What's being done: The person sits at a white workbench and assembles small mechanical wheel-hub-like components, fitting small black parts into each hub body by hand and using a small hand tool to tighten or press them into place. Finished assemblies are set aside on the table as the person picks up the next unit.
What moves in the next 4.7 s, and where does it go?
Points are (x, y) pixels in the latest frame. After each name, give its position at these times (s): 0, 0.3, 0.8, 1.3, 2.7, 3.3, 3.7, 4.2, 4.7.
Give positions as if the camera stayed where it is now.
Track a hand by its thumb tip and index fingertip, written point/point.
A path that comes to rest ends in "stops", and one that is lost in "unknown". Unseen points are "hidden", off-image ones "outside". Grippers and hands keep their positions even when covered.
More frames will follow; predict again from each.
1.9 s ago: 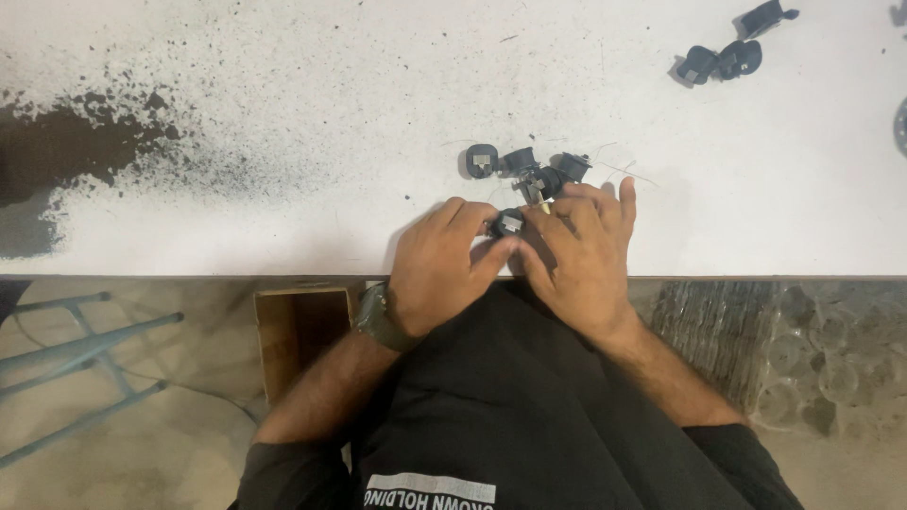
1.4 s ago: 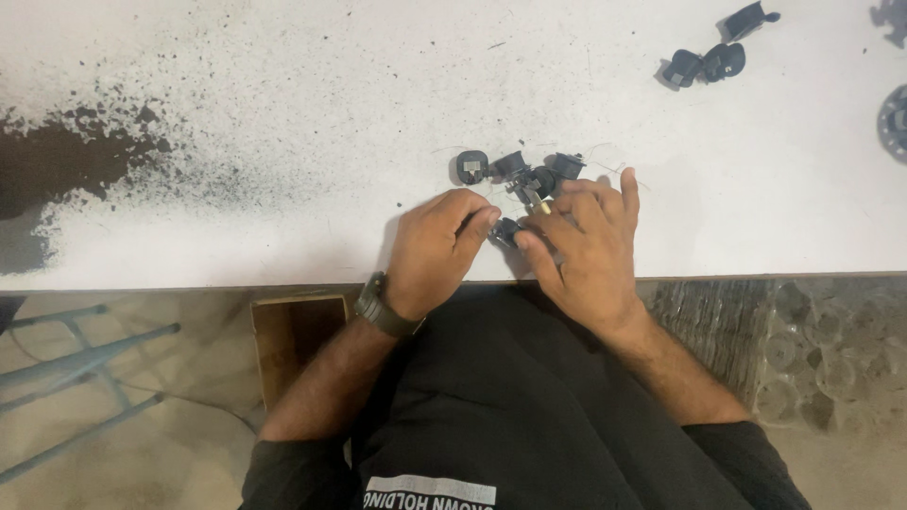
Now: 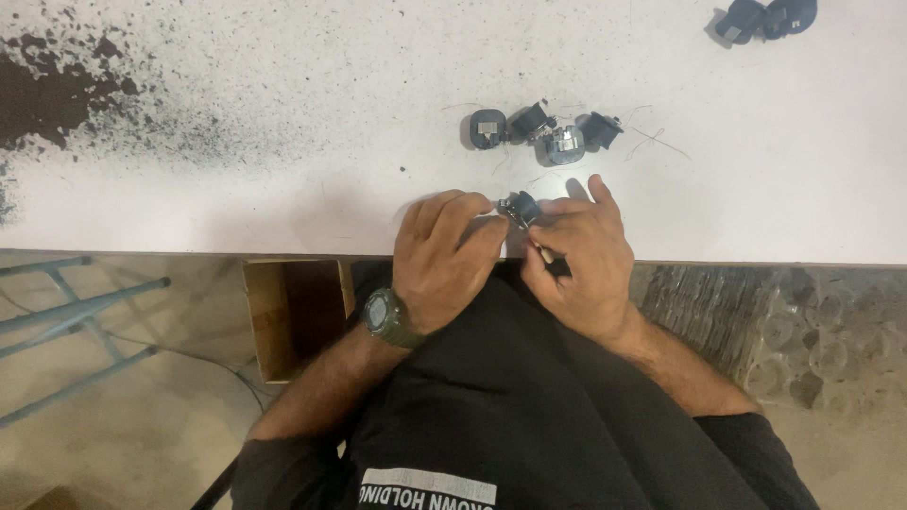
small black coil bobbin: (520, 208) (522, 210) (516, 215) (522, 216) (519, 230) (519, 233) (518, 230) (530, 229) (540, 229)
small knife with taped handle: (546, 255) (544, 258) (544, 269) (582, 200) (548, 215) (547, 217) (554, 214) (563, 239) (560, 271)
left hand: (500, 229)/(502, 219) (507, 227)/(505, 215) (501, 232)/(499, 219) (491, 204)/(481, 198) (501, 240)/(493, 236) (502, 232)/(493, 229) (493, 236)/(482, 232) (508, 240)/(496, 236) (523, 241)/(510, 232)
right hand: (530, 244)/(538, 236) (529, 247)/(536, 241) (529, 245)/(532, 249) (542, 238)/(551, 213) (515, 252)/(531, 224) (517, 257)/(529, 225) (524, 256)/(537, 223) (537, 258)/(548, 241) (545, 253)/(554, 249)

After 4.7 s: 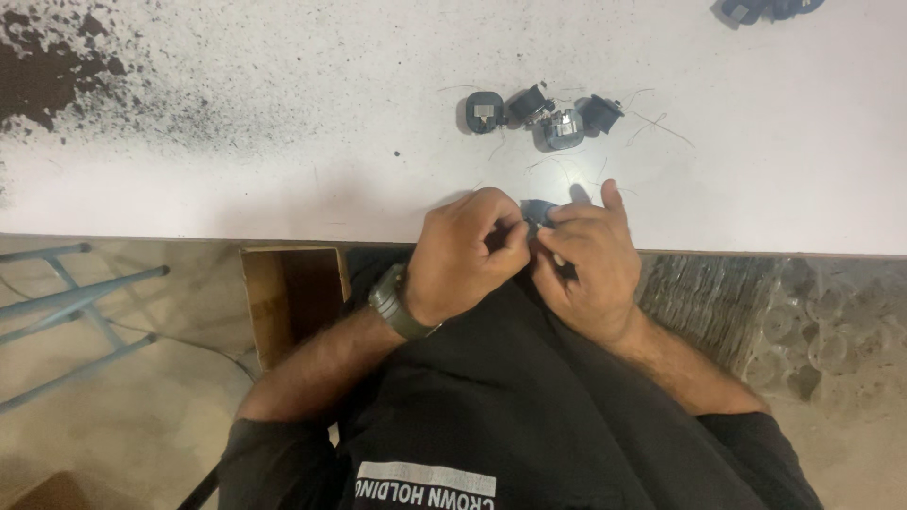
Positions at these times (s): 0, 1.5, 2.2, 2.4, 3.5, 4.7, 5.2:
small black coil bobbin: (537, 214) (736, 67) stops
small black coil bobbin: (485, 112) (528, 206) stops
small knife with taped handle: (557, 258) (585, 210) (547, 248) (547, 251) (549, 249) (548, 256) (561, 174)
left hand: (520, 226)/(507, 217) (507, 224)/(508, 212) (504, 225)/(503, 221) (511, 226)/(508, 220) (509, 224)/(506, 214) (500, 225)/(498, 213) (504, 216)/(510, 187)
right hand: (542, 239)/(551, 235) (544, 235)/(556, 210) (535, 239)/(543, 231) (532, 240)/(542, 233) (535, 239)/(545, 235) (534, 232)/(535, 235) (526, 224)/(542, 186)

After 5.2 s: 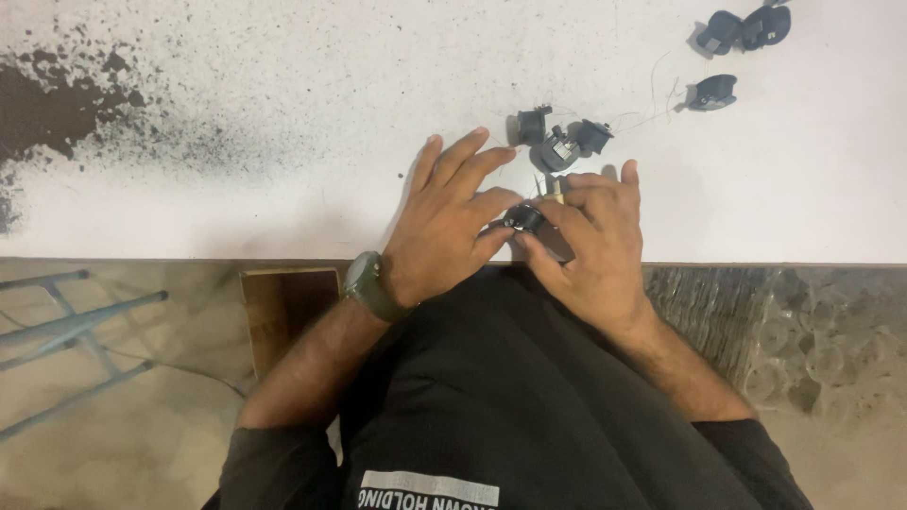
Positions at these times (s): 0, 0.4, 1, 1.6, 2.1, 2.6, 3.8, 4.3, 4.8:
small black coil bobbin: (523, 218) (536, 234) (528, 234) (525, 242) (534, 238) (533, 240) (766, 115) stops
small black coil bobbin: (558, 152) (558, 152) (558, 152) (558, 152) (558, 152) (558, 152) (501, 220) (516, 222) (521, 221)
small knife with taped handle: (556, 194) (559, 207) (554, 212) (548, 219) (564, 256) (558, 282) (548, 195) (555, 203) (554, 199)
left hand: (503, 234)/(508, 207) (510, 260)/(513, 217) (489, 253)/(487, 249) (499, 234)/(491, 228) (510, 249)/(497, 244) (515, 255)/(505, 248) (514, 234)/(497, 208) (495, 255)/(500, 183) (486, 251)/(477, 246)
right hand: (524, 241)/(538, 205) (528, 254)/(543, 221) (523, 255)/(536, 225) (518, 259)/(533, 229) (548, 263)/(554, 255) (543, 269)/(547, 260) (516, 252)/(527, 206) (526, 248)/(544, 219) (517, 245)/(538, 212)

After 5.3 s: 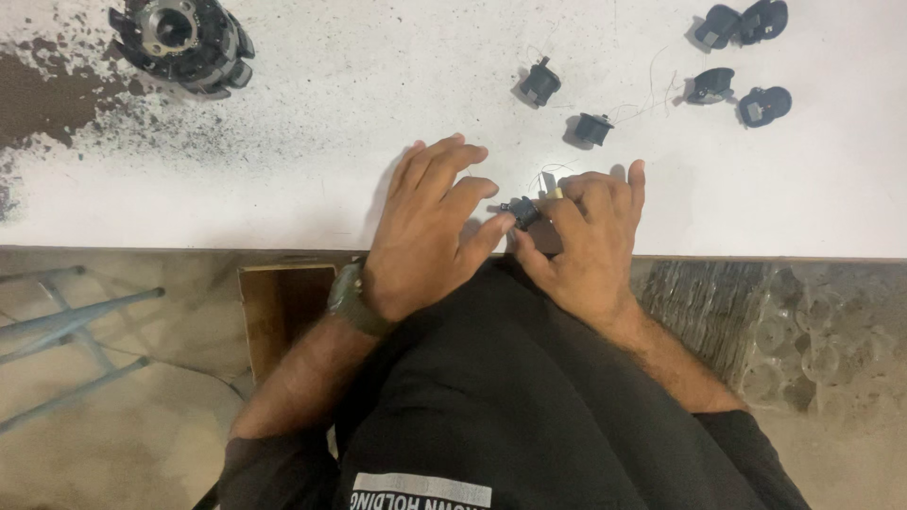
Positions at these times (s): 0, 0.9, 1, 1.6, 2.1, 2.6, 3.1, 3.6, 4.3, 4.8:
small black coil bobbin: (522, 213) (524, 209) (524, 208) (522, 210) (519, 210) (516, 210) (521, 209) (524, 222) (526, 218) (538, 226)
small knife with taped handle: (556, 191) (550, 248) (548, 252) (545, 256) (550, 273) (548, 268) (551, 192) (549, 201) (560, 200) (562, 261)
left hand: (501, 223)/(489, 193) (509, 234)/(509, 212) (505, 231)/(505, 210) (505, 238)/(507, 230) (500, 232)/(499, 224) (498, 233)/(495, 219) (491, 223)/(489, 215) (508, 226)/(503, 215) (504, 230)/(490, 227) (521, 240)/(506, 234)
right hand: (515, 238)/(540, 205) (541, 246)/(553, 233) (537, 245)/(545, 237) (531, 245)/(537, 237) (531, 249)/(537, 246) (533, 242)/(529, 242) (521, 231)/(536, 198) (522, 245)/(533, 213) (531, 240)/(546, 210) (543, 247)/(559, 242)

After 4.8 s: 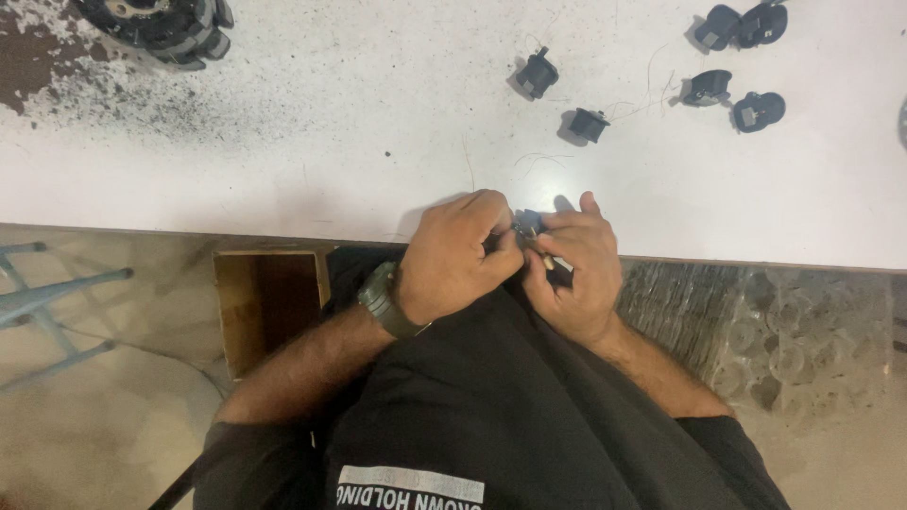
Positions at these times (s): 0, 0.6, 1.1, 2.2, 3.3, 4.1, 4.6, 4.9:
small black coil bobbin: (527, 224) (531, 221) (565, 212) (716, 77) stops
small black coil bobbin: (587, 125) (587, 125) (587, 125) (536, 211) (527, 209) stops
small knife with taped handle: (548, 259) (554, 263) (585, 251) (560, 195) (545, 258) (545, 267) (572, 192) (556, 190)
left hand: (509, 237)/(493, 230) (516, 242)/(498, 239) (548, 229)/(542, 209) (508, 228)/(519, 203) (505, 235)/(514, 223) (502, 226)/(506, 215) (491, 211)/(490, 179) (502, 211)/(504, 198)
right hand: (530, 245)/(547, 240) (536, 249)/(550, 244) (583, 235)/(593, 230) (524, 234)/(550, 210) (531, 245)/(539, 234) (532, 245)/(533, 242) (543, 230)/(550, 205) (525, 230)/(539, 199)

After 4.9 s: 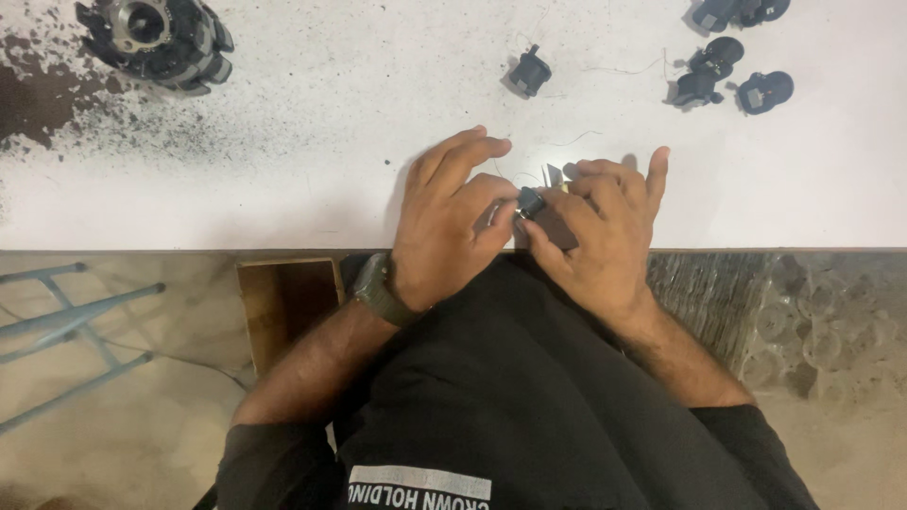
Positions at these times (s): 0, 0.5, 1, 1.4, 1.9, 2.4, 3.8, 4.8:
small black coil bobbin: (529, 203) (525, 209) (524, 212) (523, 211) (534, 215) (557, 203) (668, 96) (668, 96)
small black coil bobbin: (530, 74) (530, 74) (530, 74) (530, 74) (530, 74) (530, 74) (510, 206) (516, 203)
small knife with taped handle: (560, 184) (557, 188) (556, 191) (556, 189) (553, 257) (581, 245) (541, 167) (549, 247)
left hand: (505, 209)/(505, 197) (505, 227)/(505, 216) (495, 216)/(490, 211) (494, 216)/(485, 214) (515, 232)/(502, 224) (537, 221)/(525, 212) (503, 224)/(506, 203) (503, 228)/(504, 214)
right hand: (531, 226)/(543, 195) (526, 233)/(539, 203) (530, 236)/(540, 207) (534, 233)/(543, 203) (539, 245)/(548, 235) (563, 229)/(568, 218) (520, 231)/(529, 184) (537, 240)/(543, 230)

